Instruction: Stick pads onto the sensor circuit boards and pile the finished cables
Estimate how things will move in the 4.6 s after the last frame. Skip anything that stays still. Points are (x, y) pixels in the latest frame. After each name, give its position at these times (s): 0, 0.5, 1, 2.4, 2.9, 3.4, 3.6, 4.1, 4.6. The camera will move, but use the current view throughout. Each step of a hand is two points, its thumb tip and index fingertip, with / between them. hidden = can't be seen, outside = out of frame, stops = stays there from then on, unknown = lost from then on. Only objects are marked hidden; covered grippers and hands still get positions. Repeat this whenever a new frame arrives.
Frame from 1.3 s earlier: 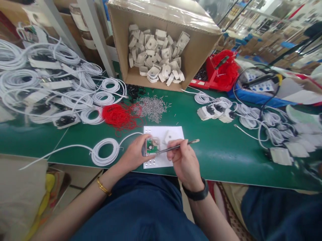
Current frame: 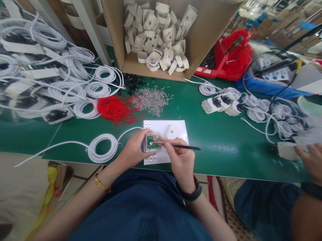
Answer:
sensor unit with coiled white cable: (152, 141) (152, 142) (153, 142) (157, 146) (155, 147) (147, 140) (146, 141) (149, 141) (152, 138)
white plastic sensor cover: (173, 132) (173, 132) (173, 132) (175, 138) (165, 139) (154, 140) (151, 140) (151, 141) (152, 143)
dark metal tweezers: (180, 146) (180, 151) (182, 151) hidden hidden hidden (166, 142) stops
left hand: (155, 151)/(152, 132) (155, 151)/(152, 133) (157, 151)/(153, 133) (159, 153)/(161, 134) (160, 150)/(161, 133) (152, 150)/(150, 128) (145, 138)/(149, 124) (150, 132)/(155, 129) (137, 103)/(140, 104)
right hand: (166, 143)/(164, 142) (165, 145)/(161, 142) (166, 147)/(163, 143) (182, 133)/(170, 131) unknown

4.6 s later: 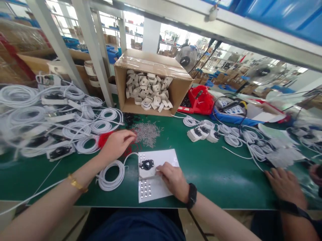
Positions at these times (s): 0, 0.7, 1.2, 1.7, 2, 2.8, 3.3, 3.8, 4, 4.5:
dark metal tweezers: (160, 171) (165, 128) (162, 149) (171, 141) (175, 138) (170, 164) (157, 181) (154, 170) (154, 171) (156, 171)
pinch of small screws: hidden (147, 129) (131, 165) (129, 168) (128, 170) (130, 171) (130, 167) stops
left hand: (135, 137)/(137, 137) (149, 130)/(149, 132) (127, 161)/(129, 159) (132, 162)/(133, 159) (132, 165)/(130, 162) (130, 167)/(128, 165) (133, 162)/(129, 160) (133, 163)/(129, 161) (130, 164)/(128, 160) (134, 162)/(134, 162)
right hand: (160, 168)/(155, 164) (164, 133)/(163, 135) (156, 156)/(155, 156) (158, 163)/(151, 160) (172, 142)/(173, 142) (161, 170)/(161, 170) (160, 179)/(154, 179) (151, 177)/(150, 159) (149, 177)/(148, 159) (151, 178)/(150, 161)

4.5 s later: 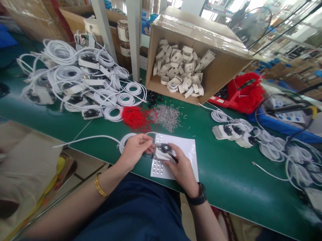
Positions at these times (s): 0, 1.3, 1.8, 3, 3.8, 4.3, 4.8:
sensor unit with coiled white cable: (163, 151) (164, 151) (163, 150) (163, 150) (182, 158) (228, 135) (227, 128)
white plastic sensor cover: (162, 155) (163, 157) (162, 155) (162, 154) (181, 163) (216, 135) hidden
dark metal tweezers: (172, 156) (170, 157) (170, 156) (168, 156) (188, 170) hidden hidden
pinch of small screws: (150, 145) hidden (150, 157) (148, 154) hidden hidden hidden
right hand: (166, 160)/(168, 145) (169, 163)/(168, 145) (167, 161)/(168, 145) (166, 161)/(169, 145) (182, 170)/(191, 152) (213, 136)/(222, 133) (252, 139)/(261, 140)

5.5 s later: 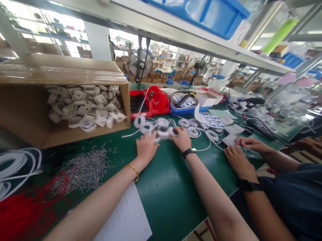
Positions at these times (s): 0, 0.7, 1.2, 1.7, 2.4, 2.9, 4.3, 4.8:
sensor unit with coiled white cable: (150, 136) (148, 138) (150, 138) (155, 135) (160, 138) (150, 141) stops
closed white sensor with black mount and cable: (173, 132) (174, 133) (174, 133) (173, 133) (178, 137) (179, 135) stops
left hand: (159, 145)/(156, 133) (151, 146)/(152, 133) (156, 147)/(155, 133) (160, 141)/(158, 133) (167, 144)/(164, 133) (142, 157)/(140, 142) unknown
right hand: (171, 135)/(174, 127) (159, 141)/(162, 133) (162, 140)/(161, 133) (172, 131)/(172, 128) (171, 140)/(176, 132) (172, 157)/(174, 149) unknown

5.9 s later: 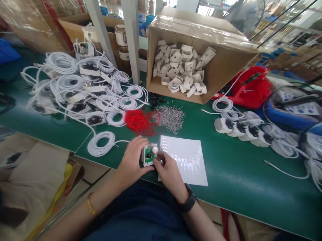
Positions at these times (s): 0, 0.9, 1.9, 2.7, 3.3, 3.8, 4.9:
dark metal tweezers: (163, 159) (161, 130) (203, 140) (199, 137) (150, 148) (152, 140) (154, 133)
sensor unit with coiled white cable: (150, 155) (152, 156) (154, 153) (153, 148) (145, 150) (144, 150) (146, 151)
thin red rubber ring: hidden (158, 133) (185, 150) (165, 148) (147, 146) (146, 146) (149, 149)
left hand: (152, 164)/(149, 145) (153, 165)/(156, 144) (156, 161)/(152, 144) (156, 159)/(152, 136) (152, 157)/(148, 138) (152, 160)/(147, 139) (151, 165)/(140, 139)
right hand: (156, 160)/(153, 154) (162, 136)/(162, 135) (200, 147)/(200, 147) (195, 139)/(194, 141) (150, 150)/(147, 151) (147, 143)/(145, 145) (148, 140)/(147, 140)

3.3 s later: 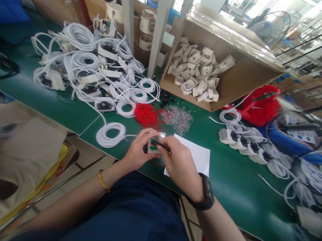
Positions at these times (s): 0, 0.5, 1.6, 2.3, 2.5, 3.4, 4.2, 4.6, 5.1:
dark metal tweezers: (162, 145) (165, 138) (167, 130) (156, 129) (157, 128) hidden (171, 149) (174, 155) (184, 141)
sensor unit with coiled white cable: (154, 145) (153, 145) (155, 147) (157, 150) (157, 150) (156, 152) (157, 147) (162, 148) (160, 148)
thin red rubber ring: (157, 143) (156, 142) (157, 145) (158, 149) (158, 149) (154, 151) (155, 146) (161, 149) (159, 148)
left hand: (160, 154)/(159, 134) (160, 157)/(158, 135) (158, 161)/(151, 133) (158, 164)/(152, 139) (158, 163)/(155, 139) (153, 139)/(156, 138) (154, 155)/(150, 131) (153, 155)/(158, 135) (153, 155)/(162, 137)
right hand: (162, 147)/(159, 147) (160, 139)/(158, 141) (160, 137)/(159, 136) (157, 136)/(160, 139) (158, 136)/(162, 138) unknown

